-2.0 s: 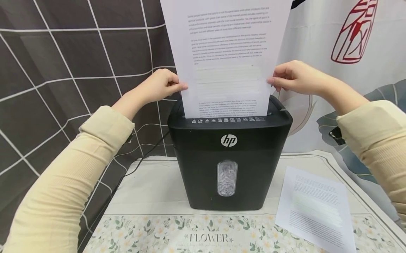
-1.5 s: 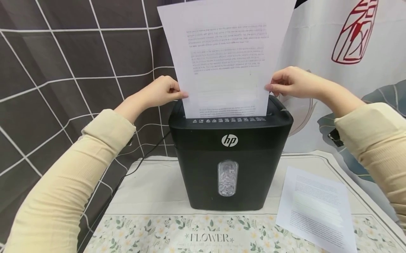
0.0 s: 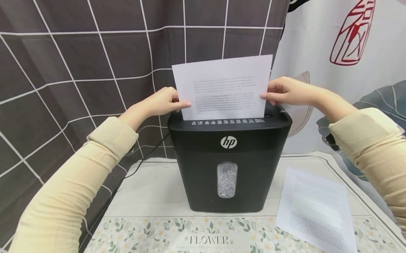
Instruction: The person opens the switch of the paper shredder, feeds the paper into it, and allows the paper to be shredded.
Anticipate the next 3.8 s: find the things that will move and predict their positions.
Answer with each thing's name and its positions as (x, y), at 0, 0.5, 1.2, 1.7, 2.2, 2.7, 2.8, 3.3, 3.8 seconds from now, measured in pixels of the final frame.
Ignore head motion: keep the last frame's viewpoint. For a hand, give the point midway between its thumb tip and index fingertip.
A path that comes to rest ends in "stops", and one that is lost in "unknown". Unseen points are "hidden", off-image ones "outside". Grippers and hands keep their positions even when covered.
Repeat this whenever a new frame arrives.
printed white paper sheet: (223, 89) (222, 97) (222, 107) (223, 112) hidden hidden hidden hidden hidden
left hand: (185, 109) (184, 115) (186, 112) (188, 113) (185, 113) (179, 112) (178, 111) (182, 120) (205, 167)
right hand: (270, 100) (269, 106) (268, 108) (265, 109) (267, 110) (273, 110) (275, 110) (291, 119) (329, 139)

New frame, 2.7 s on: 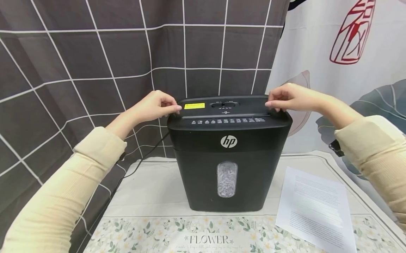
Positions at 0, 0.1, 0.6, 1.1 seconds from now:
left hand: (179, 111) (177, 110) (182, 119) (206, 167)
right hand: (273, 109) (275, 109) (291, 118) (329, 138)

